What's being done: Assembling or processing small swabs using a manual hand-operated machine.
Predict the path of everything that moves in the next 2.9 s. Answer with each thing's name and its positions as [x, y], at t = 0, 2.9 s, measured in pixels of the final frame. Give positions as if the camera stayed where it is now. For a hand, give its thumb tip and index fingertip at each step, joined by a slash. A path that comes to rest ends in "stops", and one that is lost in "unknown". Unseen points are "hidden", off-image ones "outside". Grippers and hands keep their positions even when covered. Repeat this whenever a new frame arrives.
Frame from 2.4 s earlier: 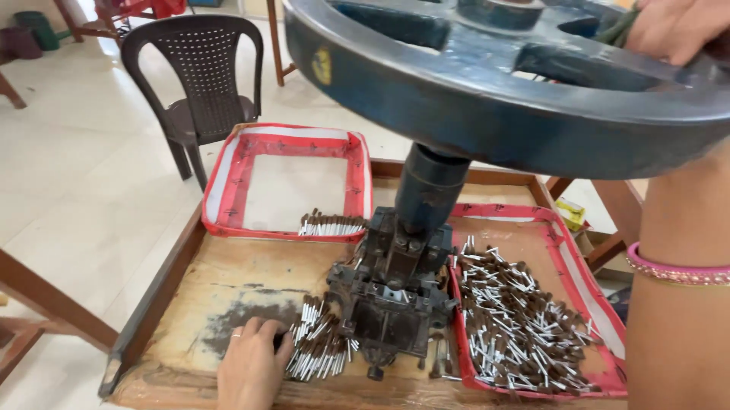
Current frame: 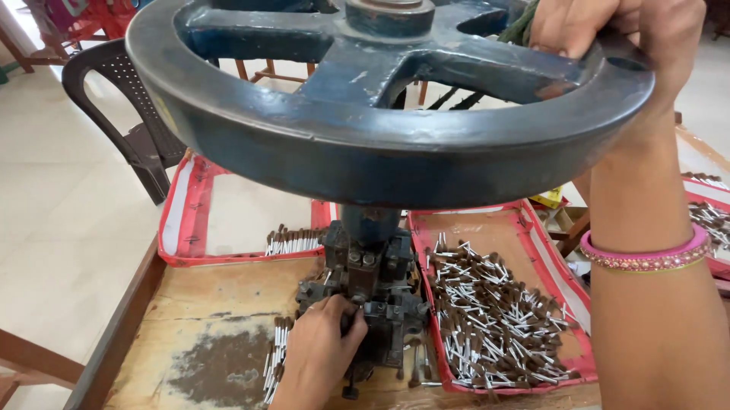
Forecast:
blue metal press flywheel: [390, 74] [441, 80]
left hand: [360, 316]/[344, 312] [218, 350]/[218, 334]
right hand: [707, 40]/[599, 78] [705, 220]/[652, 215]

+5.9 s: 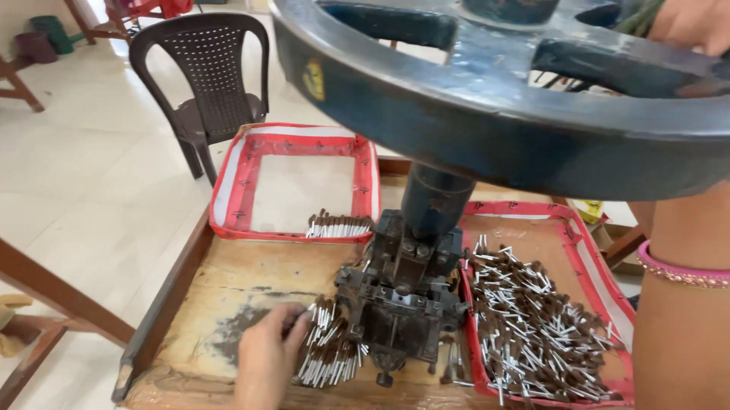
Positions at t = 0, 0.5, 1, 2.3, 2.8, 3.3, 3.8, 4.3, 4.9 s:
blue metal press flywheel: hidden [484, 73] [501, 69] hidden [479, 67] [494, 59] [489, 49] [462, 52] [484, 65]
left hand: [305, 319]/[300, 309] [396, 308]/[381, 305] [388, 324]/[402, 298] [347, 315]/[339, 308] [391, 316]/[393, 292] [380, 319]/[403, 296] [398, 320]/[409, 295] [290, 341]/[280, 324] [391, 307]/[384, 301]

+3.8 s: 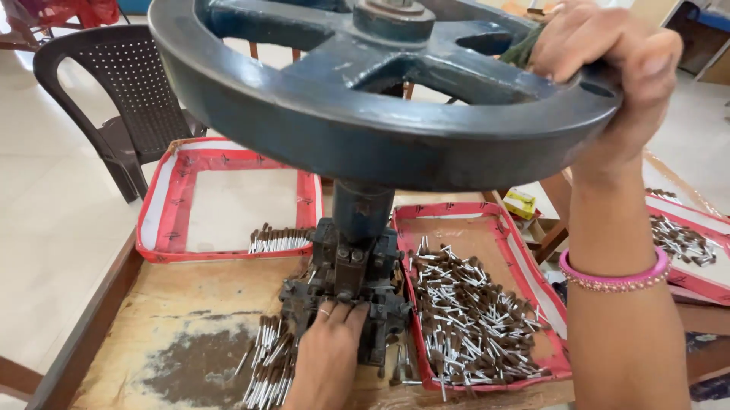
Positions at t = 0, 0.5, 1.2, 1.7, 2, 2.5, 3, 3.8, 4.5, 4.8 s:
blue metal press flywheel: [388, 71] [368, 72] [393, 83] [382, 84] [393, 80] [397, 66] [417, 79] hidden hidden [400, 85]
left hand: [352, 331]/[361, 304] [247, 370]/[233, 354] [343, 318]/[336, 313] [335, 339]/[339, 313] [334, 334]/[349, 308] [357, 343]/[369, 307] [308, 345]/[304, 329] [292, 332]/[290, 320] [352, 307]/[336, 310] [346, 320]/[343, 306]
right hand: [640, 82]/[568, 84] [668, 28]/[563, 83] [603, 36]/[542, 86] [611, 35]/[553, 83] [666, 64]/[584, 110] [605, 102]/[526, 132] [679, 74]/[594, 105] unknown

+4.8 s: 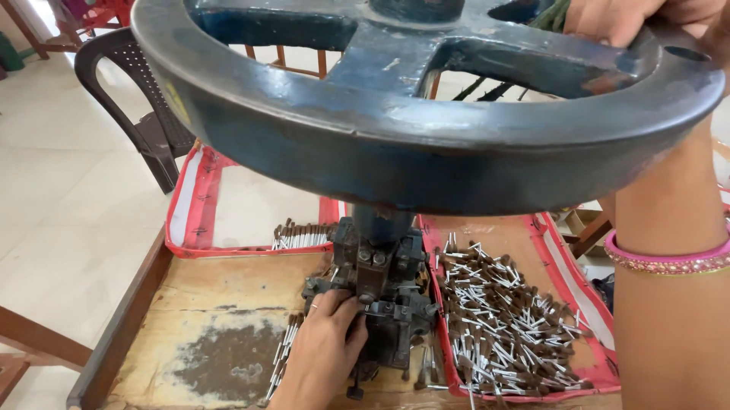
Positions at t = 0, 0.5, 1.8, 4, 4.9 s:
blue metal press flywheel: [422, 68] [420, 73] [424, 51] [429, 57] [398, 61]
left hand: [364, 320]/[361, 305] [362, 332]/[367, 303] [342, 318]/[334, 313] [272, 335]/[267, 328] [346, 340]/[353, 315]
right hand: [659, 45]/[612, 66] [680, 109]/[582, 98] outside/[671, 41] [632, 43]/[627, 33] outside/[604, 63]

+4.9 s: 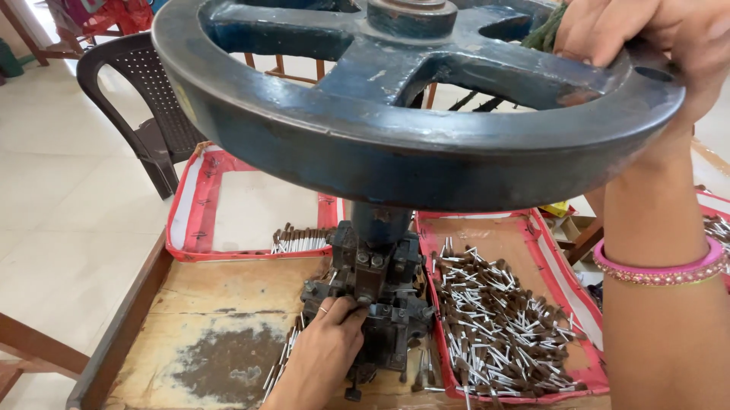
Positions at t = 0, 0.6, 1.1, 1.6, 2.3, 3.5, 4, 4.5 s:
blue metal press flywheel: [414, 74] [431, 65] hidden hidden [417, 71] hidden [404, 56] [386, 64]
brown-tipped swab with silver stem: hidden hidden [285, 332] [355, 304] hidden hidden hidden hidden
brown-tipped swab with silver stem: hidden hidden hidden hidden hidden [264, 344] [345, 299] hidden
left hand: [357, 335]/[364, 311] [390, 329]/[400, 304] [284, 336]/[278, 335] [353, 313]/[346, 308] [350, 328]/[365, 307] [259, 353]/[254, 346] [345, 305]/[335, 302] [343, 325]/[350, 305]
right hand: [725, 33]/[596, 77] [636, 67]/[590, 69] unknown

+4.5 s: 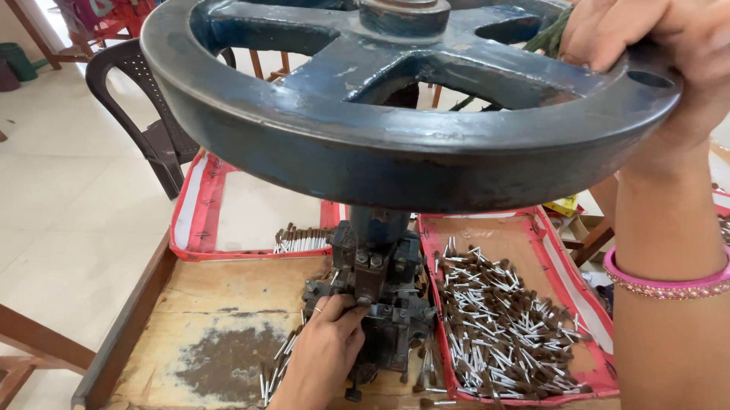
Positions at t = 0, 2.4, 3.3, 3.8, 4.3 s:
blue metal press flywheel: [407, 74] [424, 69] hidden hidden [413, 61]
brown-tipped swab with silver stem: hidden hidden hidden [261, 354] [358, 301]
left hand: [357, 328]/[364, 309] [356, 344]/[362, 317] [272, 401]/[257, 385] [259, 370]/[251, 363] [360, 310]/[343, 311]
right hand: outside/[599, 76] [680, 62]/[608, 73] unknown

